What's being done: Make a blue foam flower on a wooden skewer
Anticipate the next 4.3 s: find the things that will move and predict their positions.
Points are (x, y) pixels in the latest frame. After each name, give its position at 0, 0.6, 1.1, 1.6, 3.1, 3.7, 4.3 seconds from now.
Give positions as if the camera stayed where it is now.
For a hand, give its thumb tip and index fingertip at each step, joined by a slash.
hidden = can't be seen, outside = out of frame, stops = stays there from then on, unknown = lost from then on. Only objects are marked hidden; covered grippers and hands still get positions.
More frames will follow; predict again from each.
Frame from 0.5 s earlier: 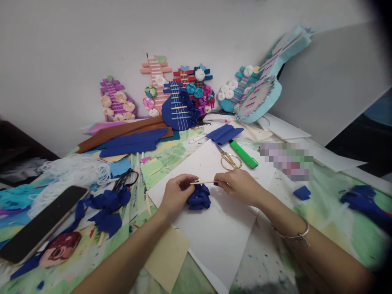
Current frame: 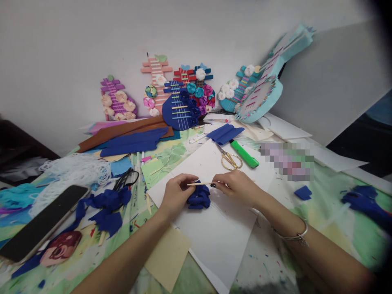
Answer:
wooden skewer: (217, 183) (218, 183) (224, 181) (227, 187) (228, 185) (230, 182) (234, 189)
right hand: (215, 184)/(215, 188) (213, 183)/(206, 183) (214, 182)/(203, 180) (211, 187)/(199, 182) (214, 188)/(199, 184) (213, 185)/(210, 185) (208, 185)/(216, 188)

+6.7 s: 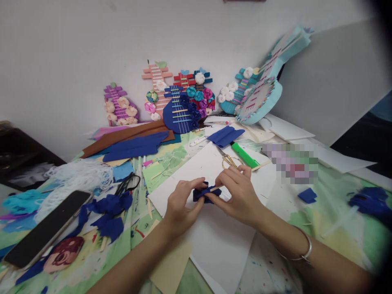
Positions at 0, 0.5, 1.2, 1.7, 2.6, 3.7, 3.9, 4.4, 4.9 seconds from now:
wooden skewer: (239, 178) (239, 178) (239, 178) (238, 179) (239, 179) (246, 186) stops
left hand: (200, 196)/(205, 180) (199, 193)/(203, 186) (199, 194)/(205, 192) (202, 200)/(207, 188) (202, 194)/(208, 193) (194, 191)/(201, 181) (195, 193)/(202, 180) (199, 192)/(203, 182) (199, 190)/(204, 188)
right hand: (209, 190)/(219, 190) (210, 191)/(219, 190) (210, 191)/(219, 191) (211, 189)/(219, 189) (210, 188)/(220, 190) (211, 189)/(208, 170) (209, 196)/(203, 178) (209, 190)/(203, 187) (212, 191)/(208, 191)

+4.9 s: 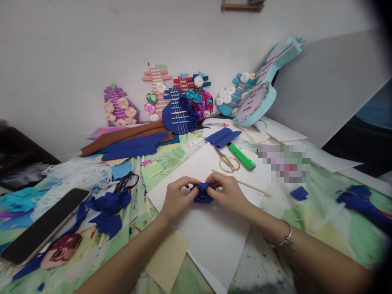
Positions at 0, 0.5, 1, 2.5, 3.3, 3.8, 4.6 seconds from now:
left hand: (197, 187)/(202, 185) (197, 189)/(201, 188) (199, 187)/(196, 177) (204, 189)/(203, 188) (200, 188)/(198, 185) (199, 192)/(204, 192) (195, 189)/(195, 185)
right hand: (210, 189)/(206, 188) (209, 189)/(205, 187) (214, 186)/(212, 183) (212, 186)/(211, 187) stops

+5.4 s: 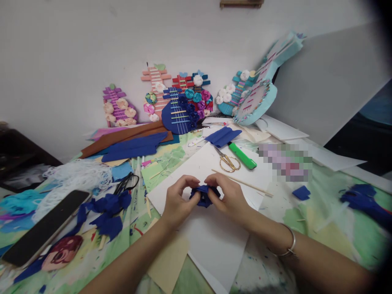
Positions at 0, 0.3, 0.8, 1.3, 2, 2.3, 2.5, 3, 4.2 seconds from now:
left hand: (196, 192)/(198, 185) (195, 190)/(197, 186) (201, 190)/(196, 176) (201, 192)/(202, 181) (198, 191)/(201, 187) (197, 192)/(200, 190) (199, 192)/(200, 185) (203, 193)/(201, 181) (199, 186)/(196, 175)

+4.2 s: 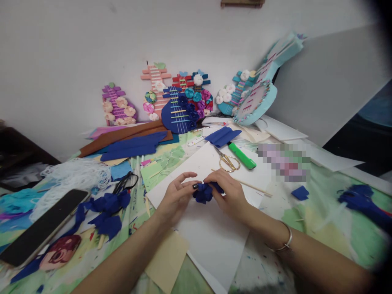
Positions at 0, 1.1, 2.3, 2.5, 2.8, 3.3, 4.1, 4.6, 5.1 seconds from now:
dark blue foam flower: (205, 192) (207, 190) (205, 194) (204, 195) (206, 196) (199, 194) (204, 197) (206, 201) (203, 195)
left hand: (199, 186)/(196, 175) (200, 194)/(195, 178) (201, 188)/(198, 179) (201, 188)/(198, 180) (205, 186)/(205, 186) (197, 189)/(198, 190) (202, 185)/(204, 188) (204, 193)/(203, 191) (200, 190)/(200, 191)

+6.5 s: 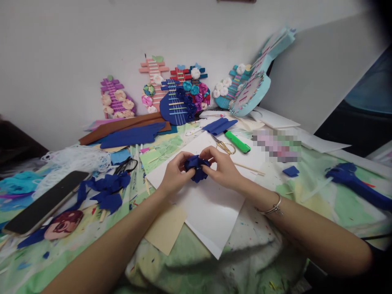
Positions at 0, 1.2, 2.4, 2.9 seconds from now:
right hand: (205, 167)/(201, 161) (203, 169)/(205, 168) (206, 165)/(200, 163) (207, 164)/(200, 165)

